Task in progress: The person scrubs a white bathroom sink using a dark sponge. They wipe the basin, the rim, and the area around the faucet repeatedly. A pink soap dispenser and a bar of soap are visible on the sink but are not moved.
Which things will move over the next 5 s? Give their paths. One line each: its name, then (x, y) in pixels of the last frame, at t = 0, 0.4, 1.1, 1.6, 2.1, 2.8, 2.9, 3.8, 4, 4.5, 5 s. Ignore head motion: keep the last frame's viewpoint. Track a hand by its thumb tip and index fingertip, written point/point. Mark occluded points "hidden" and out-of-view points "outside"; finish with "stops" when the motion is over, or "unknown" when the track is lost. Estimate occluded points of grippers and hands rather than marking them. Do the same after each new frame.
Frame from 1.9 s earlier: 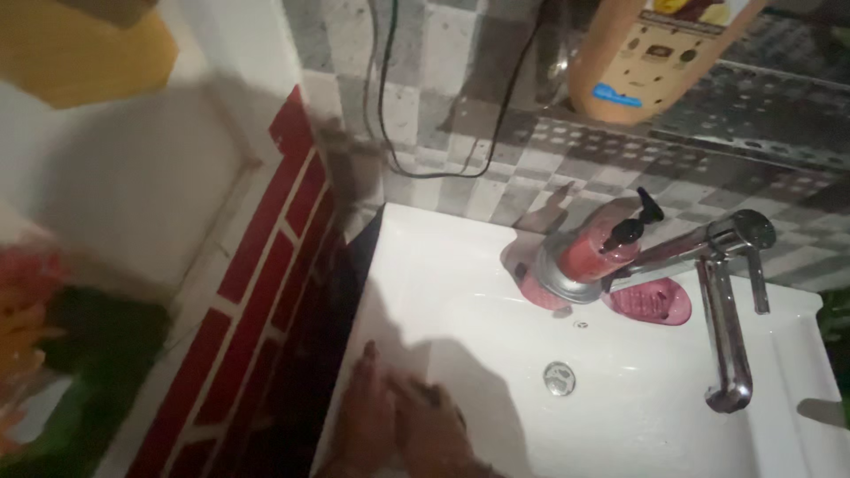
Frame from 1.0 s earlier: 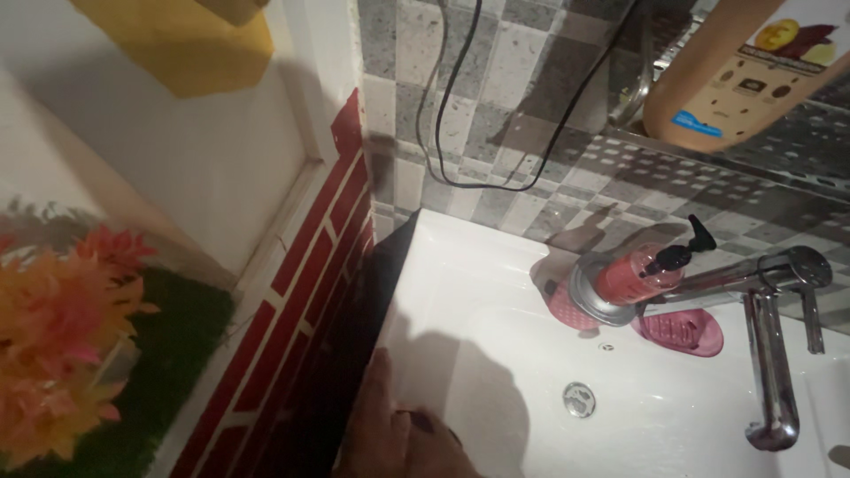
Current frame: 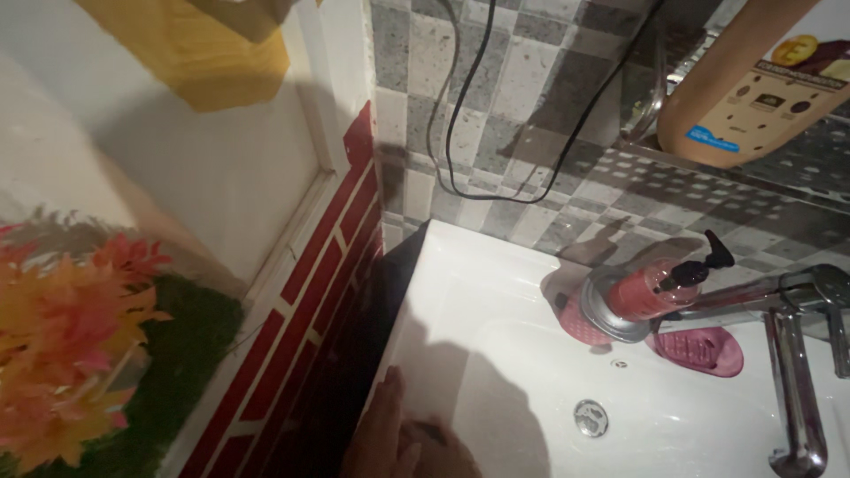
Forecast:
dark scrub brush with orange bristles: (426, 434) (446, 312) outside outside (480, 476) outside outside outside outside outside outside
left hand: (422, 441)/(401, 368) (415, 450)/(401, 385) (476, 463)/(459, 400) (475, 464)/(457, 397) (471, 445)/(452, 391) outside outside outside outside outside outside
right hand: (393, 437)/(388, 399) (415, 323)/(424, 288) outside outside outside/(470, 449) outside outside outside outside outside outside

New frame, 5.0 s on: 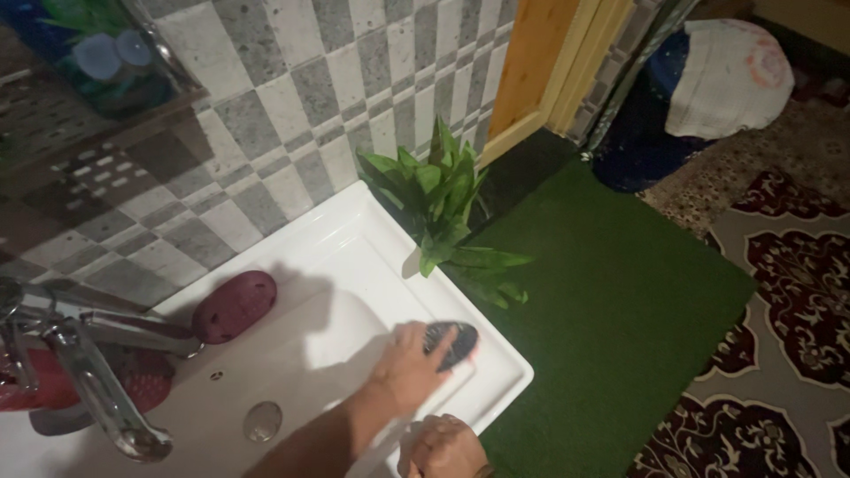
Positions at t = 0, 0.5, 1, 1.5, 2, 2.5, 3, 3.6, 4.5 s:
dark scrub brush with orange bristles: (448, 344) (433, 332) (433, 336) (451, 361) (396, 297) (428, 353) (430, 325) (338, 254) (355, 275)
left hand: (447, 377)/(449, 332) (447, 366)/(436, 319) (448, 368)/(437, 319) (466, 390)/(447, 344) (421, 320)/(395, 285) (442, 380)/(427, 335) (436, 353)/(426, 310) (357, 274)/(337, 247) (372, 302)/(362, 269)
right hand: (414, 458)/(413, 443) (501, 324)/(502, 320) (505, 327)/(502, 359) (477, 347)/(488, 337) (467, 353)/(464, 350) (471, 348)/(468, 355) (477, 347)/(471, 356) (469, 346)/(468, 352) (478, 349)/(470, 350)

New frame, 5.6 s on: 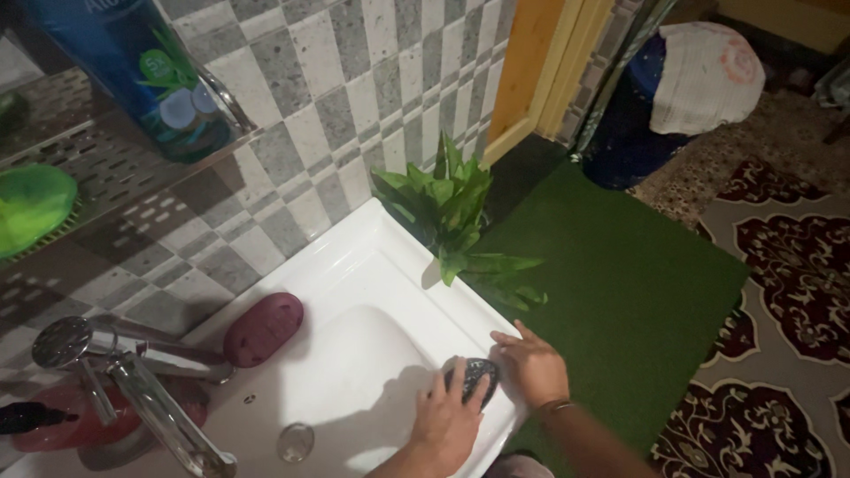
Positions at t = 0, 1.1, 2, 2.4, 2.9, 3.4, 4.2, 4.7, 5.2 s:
dark scrub brush with orange bristles: (469, 381) (418, 320) (403, 303) (470, 375) (424, 317) (427, 330) (369, 313) (432, 313) (389, 265)
left hand: (476, 414)/(481, 374) (434, 348)/(432, 311) (421, 331)/(415, 297) (481, 411)/(485, 373) (435, 347)/(438, 309) (440, 357)/(442, 322) (389, 331)/(379, 301) (443, 338)/(442, 307) (411, 289)/(402, 258)

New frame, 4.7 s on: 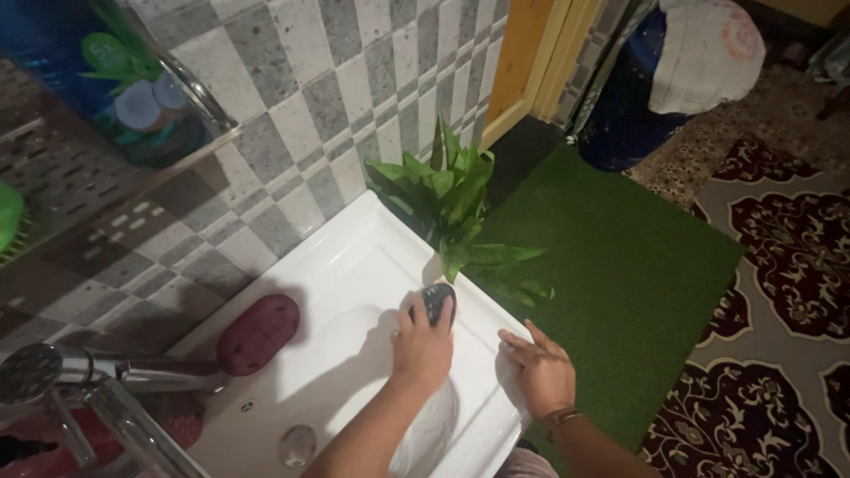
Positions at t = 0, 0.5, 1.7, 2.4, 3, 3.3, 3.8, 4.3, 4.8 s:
dark scrub brush with orange bristles: (433, 307) (387, 258) (466, 365) (458, 362) (471, 401) (418, 403) (404, 409) (365, 475) (429, 378)
left hand: (445, 332)/(443, 301) (410, 282)/(400, 250) (465, 402)/(483, 368) (470, 392)/(478, 359) (483, 439)/(482, 395) (398, 379)/(425, 374) (395, 448)/(394, 457) outside outside
right hand: (513, 353)/(502, 347) (515, 353)/(502, 347) (512, 357)/(503, 351) (514, 359)/(503, 350) (514, 357)/(505, 349) (462, 378)/(457, 349) (384, 396)/(370, 388) outside/(370, 461) (415, 403)/(400, 375)

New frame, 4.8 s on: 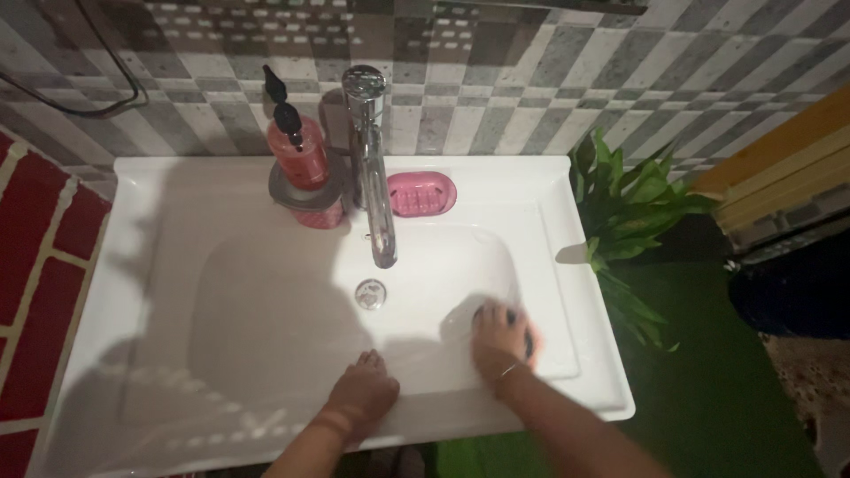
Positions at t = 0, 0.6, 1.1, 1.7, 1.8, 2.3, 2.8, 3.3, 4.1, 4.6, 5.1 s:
dark scrub brush with orange bristles: (506, 332) (514, 294) (493, 283) (479, 322) (480, 277) (484, 320) (505, 329) (499, 270) (500, 325) (513, 345) (501, 282)
left hand: (385, 386)/(379, 382) (380, 385)/(375, 375) (386, 385)/(381, 376) (416, 373)/(398, 345) (415, 374)/(398, 347) (470, 359)/(473, 306) (524, 351)/(526, 307) (518, 280)/(508, 240) (493, 349)/(510, 316) (498, 368)/(516, 333) (494, 310)/(505, 274)
right hand: (482, 340)/(484, 313) (501, 312)/(489, 289) (490, 303)/(473, 287) (474, 336)/(453, 322) (482, 302)/(462, 286) (494, 347)/(481, 339) (526, 383)/(521, 371) (533, 385)/(536, 366) (535, 394)/(538, 366) stops

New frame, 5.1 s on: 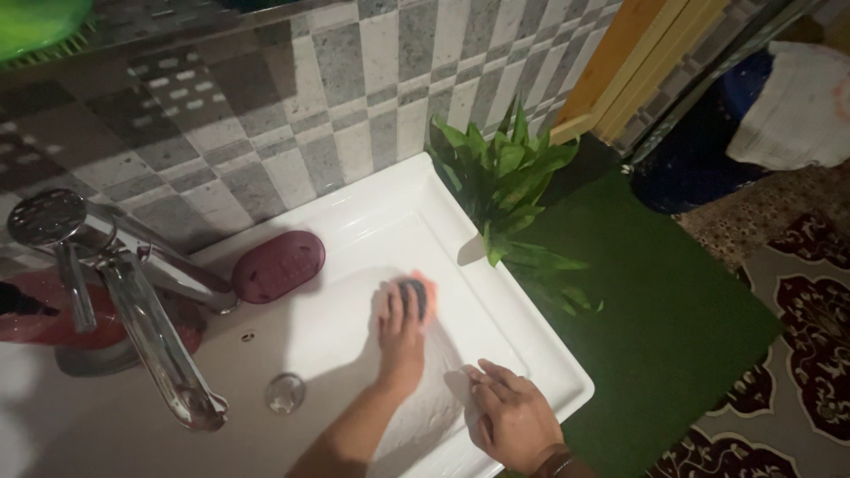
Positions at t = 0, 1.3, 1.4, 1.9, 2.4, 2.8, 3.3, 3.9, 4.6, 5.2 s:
dark scrub brush with orange bristles: (412, 300) (392, 300) (408, 326) (382, 305) (428, 334) (425, 350) (376, 320) (384, 321) (352, 333) (373, 315)
left hand: (419, 331)/(412, 291) (405, 330)/(404, 300) (414, 355)/(421, 329) (392, 333)/(392, 302) (430, 360)/(441, 335) (423, 380)/(439, 356) (386, 346)/(384, 316) (395, 333)/(392, 312) (374, 350)/(351, 319) (387, 308)/(365, 301)

